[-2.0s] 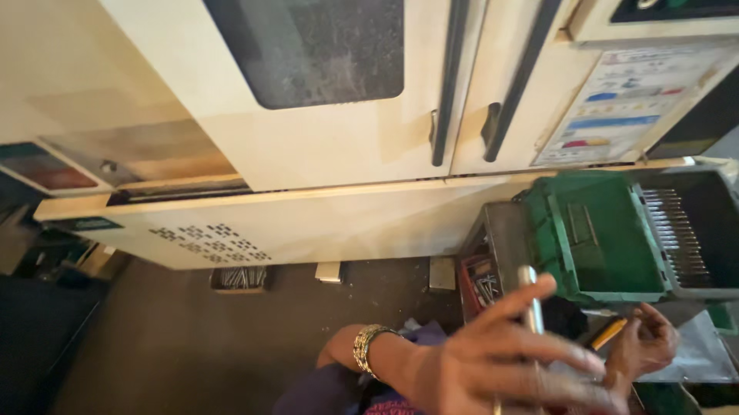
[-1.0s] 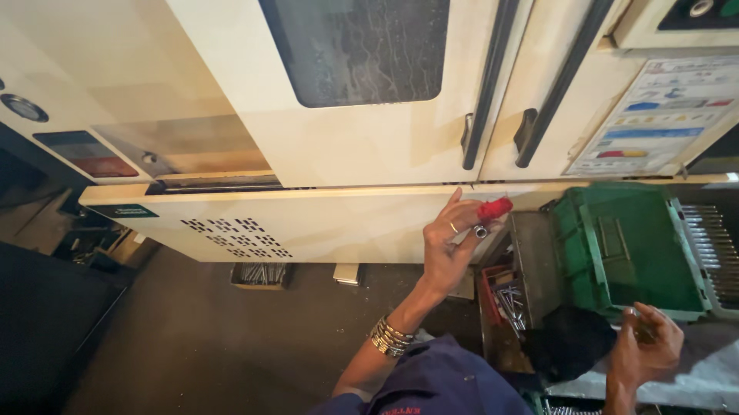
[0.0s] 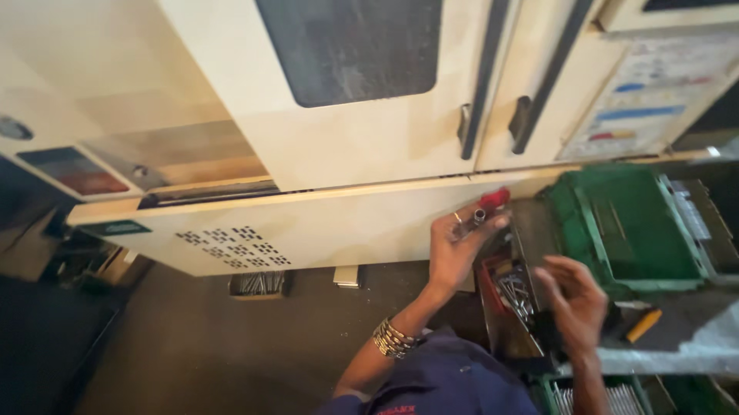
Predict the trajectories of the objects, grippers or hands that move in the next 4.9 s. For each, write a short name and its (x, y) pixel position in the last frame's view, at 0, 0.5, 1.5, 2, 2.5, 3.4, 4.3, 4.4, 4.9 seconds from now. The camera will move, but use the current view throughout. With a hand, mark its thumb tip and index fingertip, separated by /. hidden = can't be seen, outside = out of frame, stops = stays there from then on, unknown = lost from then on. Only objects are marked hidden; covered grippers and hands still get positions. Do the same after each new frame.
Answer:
shiny steel tube: (478, 216) (496, 244) (549, 233) (597, 199) (590, 199) (532, 227) (671, 215) (674, 219) (676, 222)
left hand: (504, 221)/(502, 196) (516, 253)/(514, 232) (560, 238)/(557, 211) (617, 201)/(596, 170) (620, 196)/(589, 168) (540, 135)/(517, 120) (469, 47)/(439, 36) (466, 50)/(437, 38) (462, 55)/(429, 46)
right hand: (541, 276)/(551, 259) (493, 273)/(496, 260) (530, 256)/(522, 250) (580, 226)/(579, 209) (574, 228)/(569, 214) (548, 237)/(541, 229) (662, 223)/(667, 216) (664, 227)/(671, 218) (670, 228)/(674, 215)

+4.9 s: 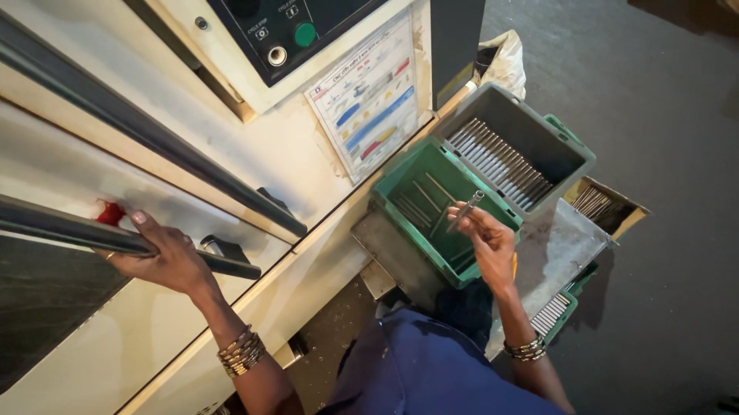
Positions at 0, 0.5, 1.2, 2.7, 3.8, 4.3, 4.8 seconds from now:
shiny steel tube: (465, 211) (465, 212) (532, 164) hidden hidden hidden hidden
shiny steel tube: hidden hidden hidden (436, 204) (333, 319) (320, 345) (301, 381)
black cloth: (464, 311) (464, 311) (464, 311) (464, 311) (465, 313) outside outside
left hand: (138, 212)/(98, 217) (143, 213)/(107, 216) (148, 214)/(124, 213) (197, 219)/(176, 212) (333, 327)/(347, 333) (349, 394)/(347, 378) outside
right hand: (463, 221)/(461, 203) (465, 221)/(461, 202) (522, 168)/(533, 170) (430, 211)/(432, 190) (440, 323)/(441, 296) (347, 414)/(357, 375) outside

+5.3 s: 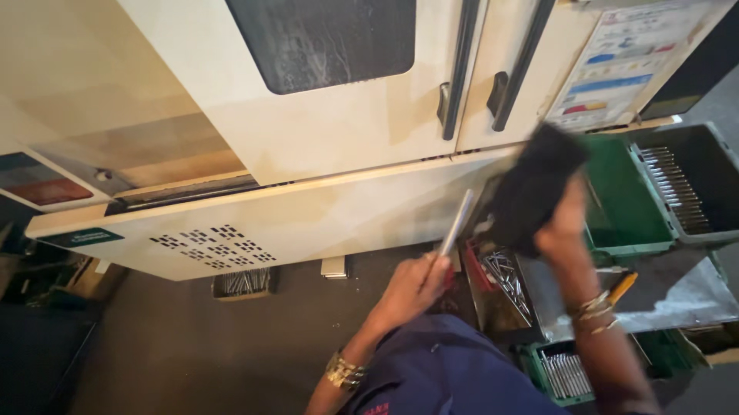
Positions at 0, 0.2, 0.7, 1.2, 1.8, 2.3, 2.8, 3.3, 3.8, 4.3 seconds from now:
shiny steel tube: (456, 226) (476, 228) (482, 216) (489, 230) (459, 255) (428, 270) (385, 311) (480, 262) (468, 277) (389, 244)
black cloth: (535, 188) (459, 221) (458, 248) (466, 259) (447, 269) (448, 282) (424, 284) (443, 287) (483, 312) (589, 305)
left hand: (445, 264)/(444, 275) (474, 261)/(460, 268) (477, 282)/(434, 237) (481, 301)/(451, 242) (436, 277)/(438, 261) (426, 293)/(424, 275) (406, 290)/(407, 283) (400, 244)/(386, 230) (470, 255)/(495, 271) (366, 223)/(379, 214)
right hand: (578, 162)/(546, 145) (502, 210)/(468, 203) (490, 235)/(467, 227) (502, 249)/(465, 254) (448, 279)/(431, 272) (428, 303)/(435, 273) (423, 334)/(423, 309) (472, 285)/(475, 288) (462, 301)/(473, 309) (627, 265)/(623, 266)

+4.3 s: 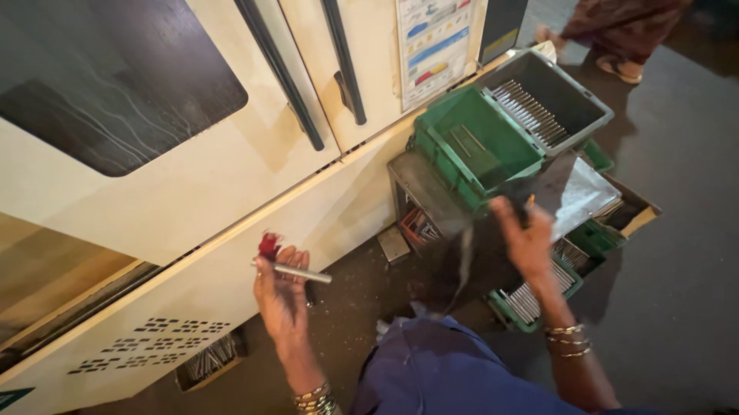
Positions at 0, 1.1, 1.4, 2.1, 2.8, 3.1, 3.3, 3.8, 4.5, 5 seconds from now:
shiny steel tube: (293, 271) (280, 308) (274, 308) (274, 309) (278, 309) (278, 308) (278, 309) (281, 301) (337, 216) (302, 148)
black cloth: (479, 254) (527, 214) stops
left hand: (259, 261)/(274, 246) (245, 283)/(259, 270) (239, 286)/(253, 278) (239, 286)/(252, 279) (244, 284)/(257, 277) (244, 283)/(258, 272) (245, 284)/(257, 275) (251, 277)/(263, 269) (316, 196)/(338, 182) (299, 130)/(321, 117)
right hand: (496, 207)/(498, 207) (488, 210)/(502, 161) (480, 217)/(479, 163) (467, 191)/(477, 159) (477, 230)/(485, 167) (480, 228)/(494, 171) (470, 218)/(496, 175) (483, 216)/(503, 175) (378, 228)/(370, 211) (404, 168)/(396, 163)

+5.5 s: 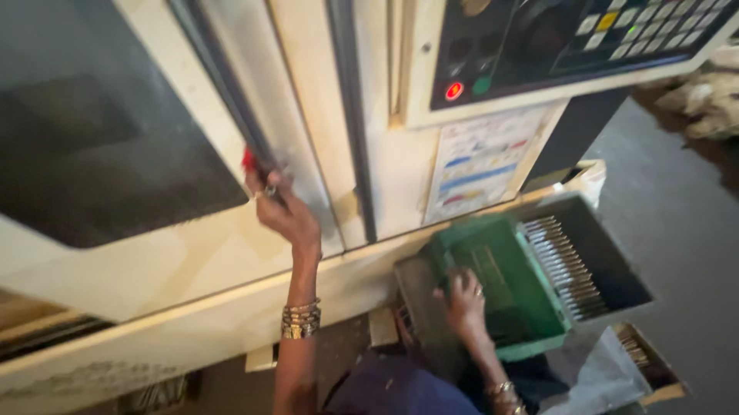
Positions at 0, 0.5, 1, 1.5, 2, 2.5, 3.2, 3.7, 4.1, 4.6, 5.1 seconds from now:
shiny steel tube: (271, 191) (271, 206) (266, 196) (262, 187) (272, 178) (265, 177) (269, 184) (168, 225) (106, 241) (49, 271) (60, 275)
cream sliding machine door with window and bar handle: (121, 161) (121, 161) (121, 161) (121, 161) (121, 161) (92, 169) (98, 163) outside outside outside outside
left hand: (269, 173)/(255, 157) (274, 186)/(252, 176) (272, 168)/(234, 173) (270, 168)/(256, 173) (279, 162)/(235, 158) (311, 175)/(311, 164) (305, 173)/(315, 169) (198, 198)/(212, 201) (137, 214)/(156, 217) (84, 235)/(88, 237) (90, 239)/(102, 244)
right hand: (435, 291)/(450, 270) (445, 301)/(452, 287) (445, 301)/(451, 288) (446, 298)/(449, 287) (446, 298)/(449, 287) (446, 300)/(452, 285) (413, 362)/(422, 347) (384, 336)/(388, 322) (334, 331)/(336, 319) (285, 335)/(285, 324) (247, 303)/(248, 289)

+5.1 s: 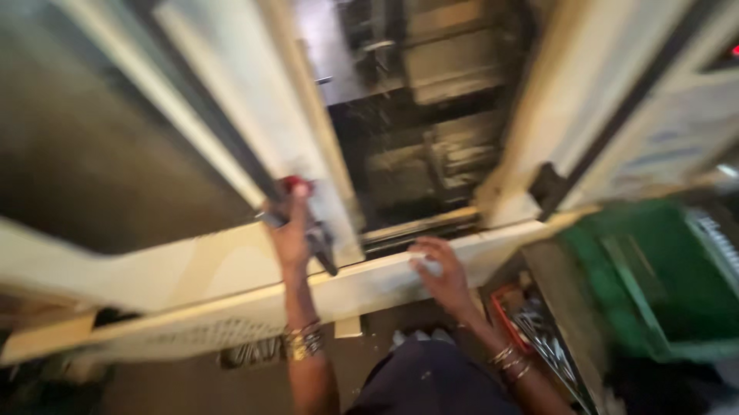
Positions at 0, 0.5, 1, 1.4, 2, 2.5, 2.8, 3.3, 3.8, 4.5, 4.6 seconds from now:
shiny steel tube: (271, 218) (253, 227) (247, 215) (248, 219) (245, 218) (244, 219) (241, 221) (221, 223) (208, 231) stops
cream sliding machine door with window and bar handle: (127, 173) (77, 187) (81, 174) (81, 174) (81, 174) (81, 174) (81, 174) (60, 180) (43, 196) (17, 177) (22, 175)
shiny steel tube: (323, 81) (323, 81) (312, 74) (317, 75) (312, 74) (319, 71) (323, 68) (320, 68) (325, 72) (341, 69) (343, 70)
left hand: (299, 184)/(302, 191) (280, 196)/(284, 195) (273, 185)/(279, 190) (273, 186)/(278, 189) (270, 186)/(278, 193) (270, 189)/(273, 191) (266, 189)/(272, 196) (241, 190)/(248, 195) (221, 195)/(227, 198) (227, 193)/(229, 197) (228, 193)/(229, 197)
right hand: (412, 262)/(411, 248) (339, 111)/(334, 117) (315, 68)/(311, 72) (317, 69)/(316, 70) (312, 69)/(314, 67) (313, 69)/(313, 72) (322, 68)/(324, 66) (321, 64)/(324, 65) (322, 63)/(325, 66) (340, 67)/(344, 65) (345, 74)/(349, 70)

